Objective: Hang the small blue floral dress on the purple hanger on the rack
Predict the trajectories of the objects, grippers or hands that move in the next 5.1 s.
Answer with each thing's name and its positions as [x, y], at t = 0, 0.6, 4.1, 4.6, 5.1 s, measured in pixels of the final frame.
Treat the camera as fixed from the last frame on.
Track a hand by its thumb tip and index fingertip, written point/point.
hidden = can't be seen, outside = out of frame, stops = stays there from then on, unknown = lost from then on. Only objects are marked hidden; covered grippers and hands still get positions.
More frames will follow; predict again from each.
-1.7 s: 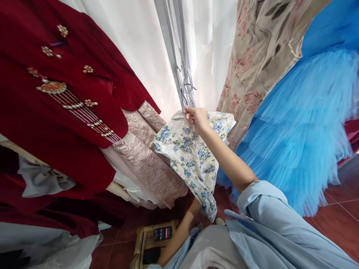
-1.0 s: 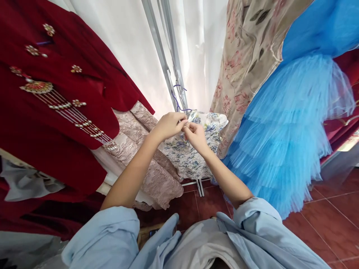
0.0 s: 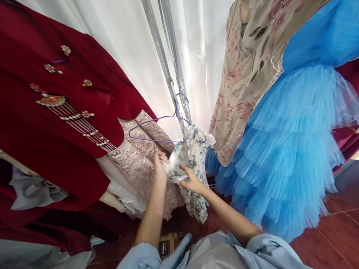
small blue floral dress: [194, 164] [210, 183] [188, 168] [190, 165] [190, 162]
purple wire hanger: [173, 122] [173, 122] hidden hidden [184, 122]
left hand: [158, 146]/[161, 155] [200, 191]/[200, 187] unknown
right hand: [178, 182]/[178, 171] [221, 146]/[222, 148] [187, 215]/[182, 189] [207, 208]/[201, 202] [201, 184]/[201, 185]

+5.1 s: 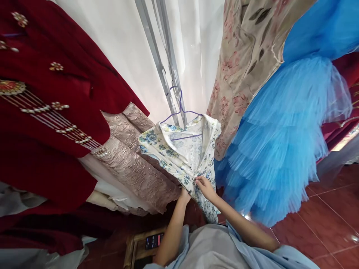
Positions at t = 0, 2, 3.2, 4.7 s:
small blue floral dress: [185, 158] [182, 150] [182, 156] [182, 155]
right hand: [196, 179]/[196, 181] [186, 166]/[188, 169] [179, 114]/[180, 120] [186, 125]/[186, 125]

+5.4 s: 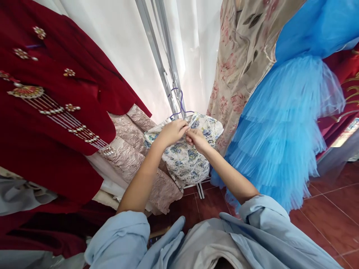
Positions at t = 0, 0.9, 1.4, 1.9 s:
small blue floral dress: [185, 155] [178, 149] [198, 186] [211, 180]
left hand: [187, 127]/[188, 129] [123, 106]/[134, 118] [196, 157]/[198, 160] [177, 179]/[179, 181]
right hand: [183, 129]/[189, 137] [188, 171]/[189, 171] [191, 169]/[195, 172] [221, 154]/[220, 158]

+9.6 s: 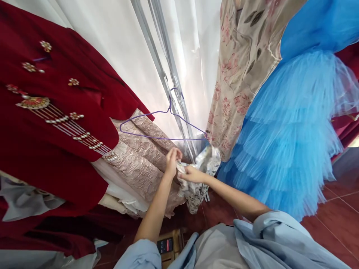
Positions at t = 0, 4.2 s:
small blue floral dress: [197, 182] [189, 159]
right hand: [178, 178]/[184, 179] [197, 181]/[200, 184]

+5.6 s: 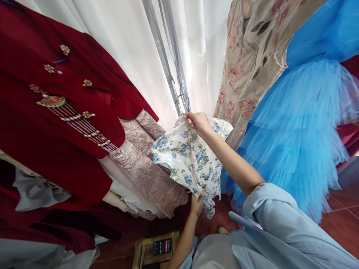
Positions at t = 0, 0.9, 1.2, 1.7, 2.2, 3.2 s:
small blue floral dress: [192, 157] [193, 159] [191, 157] [194, 148] [189, 159] [211, 183]
left hand: [205, 192]/[204, 189] [197, 128]/[196, 132] [200, 128]/[198, 132] [193, 117]/[189, 119] [148, 135]/[152, 144] [173, 173]/[170, 174]
right hand: [185, 113]/[186, 118] [191, 137]/[194, 144] [190, 143]/[194, 148] [192, 158]/[195, 162] [188, 173]/[188, 167] [243, 153]/[241, 154]

